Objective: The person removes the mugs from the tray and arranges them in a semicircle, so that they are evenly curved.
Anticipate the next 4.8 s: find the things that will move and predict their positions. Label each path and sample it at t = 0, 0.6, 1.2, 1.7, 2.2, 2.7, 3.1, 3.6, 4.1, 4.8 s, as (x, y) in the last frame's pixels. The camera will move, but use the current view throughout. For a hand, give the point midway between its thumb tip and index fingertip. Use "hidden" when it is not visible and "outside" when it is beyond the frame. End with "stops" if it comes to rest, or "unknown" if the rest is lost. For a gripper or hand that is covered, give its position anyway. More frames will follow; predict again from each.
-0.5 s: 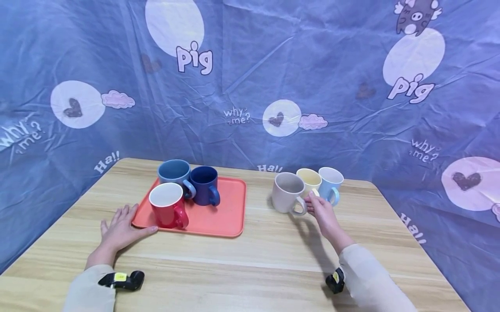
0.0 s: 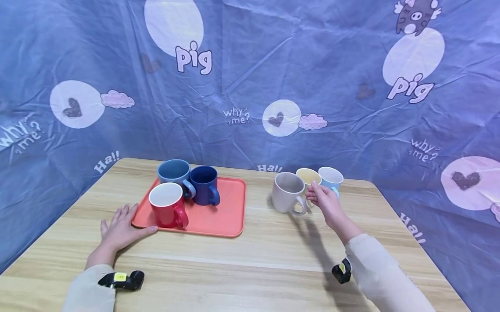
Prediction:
right hand: (317, 187) (293, 171) (251, 170) (223, 180) (199, 199) (187, 207) (180, 210) stops

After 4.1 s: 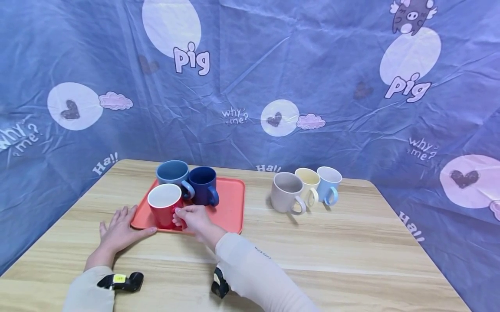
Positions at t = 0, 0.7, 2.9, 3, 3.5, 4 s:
red mug with white interior: (166, 206) (167, 206) (258, 154) (266, 151) (306, 144) (340, 146)
right hand: (176, 213) (176, 214) (273, 160) (281, 157) (321, 148) (357, 150)

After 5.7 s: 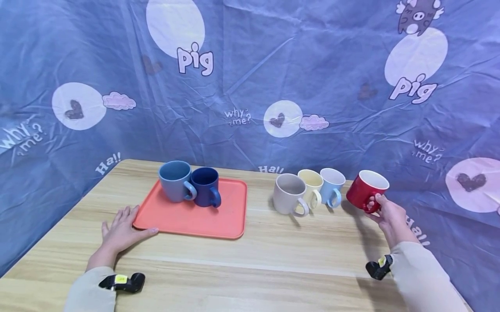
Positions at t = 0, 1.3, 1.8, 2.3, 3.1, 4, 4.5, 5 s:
red mug with white interior: (367, 191) (356, 197) stops
right hand: (382, 195) (369, 203) stops

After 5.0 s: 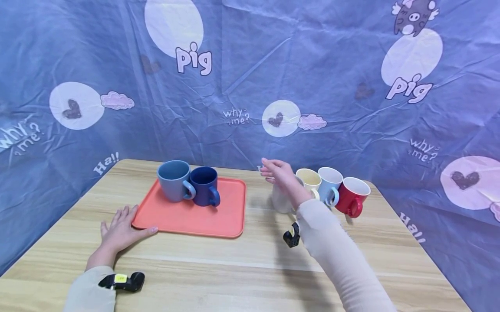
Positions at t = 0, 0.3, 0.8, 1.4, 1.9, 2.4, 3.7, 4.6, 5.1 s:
navy blue mug: (205, 186) (205, 186) (205, 186) (205, 186) (208, 189) (210, 193) (214, 196) (231, 182) (250, 168)
right hand: (267, 162) (249, 172) (227, 185) (219, 192) (218, 197) (217, 202) (221, 204) (241, 189) (261, 174)

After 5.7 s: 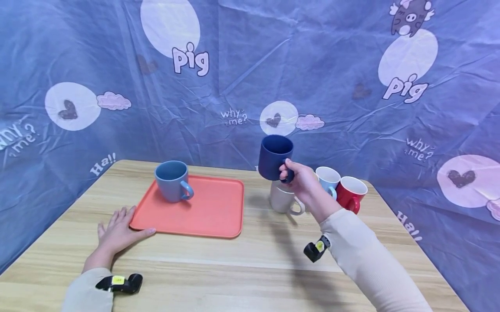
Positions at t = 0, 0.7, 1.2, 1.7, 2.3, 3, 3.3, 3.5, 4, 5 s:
navy blue mug: (275, 158) (333, 161) (374, 168) (399, 179) (404, 196) (389, 210) (384, 213) stops
right hand: (291, 164) (341, 159) (383, 166) (413, 179) (416, 200) (398, 215) (394, 217) (392, 218) (387, 218) (396, 221)

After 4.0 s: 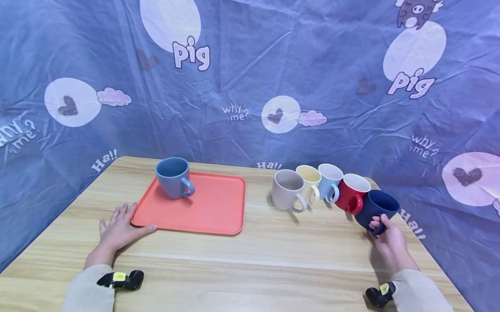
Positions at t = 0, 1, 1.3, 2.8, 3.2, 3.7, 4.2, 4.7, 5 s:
right hand: (390, 216) (398, 219) (405, 218) (346, 154) (307, 151) (265, 156) (233, 165) (208, 174) (201, 177)

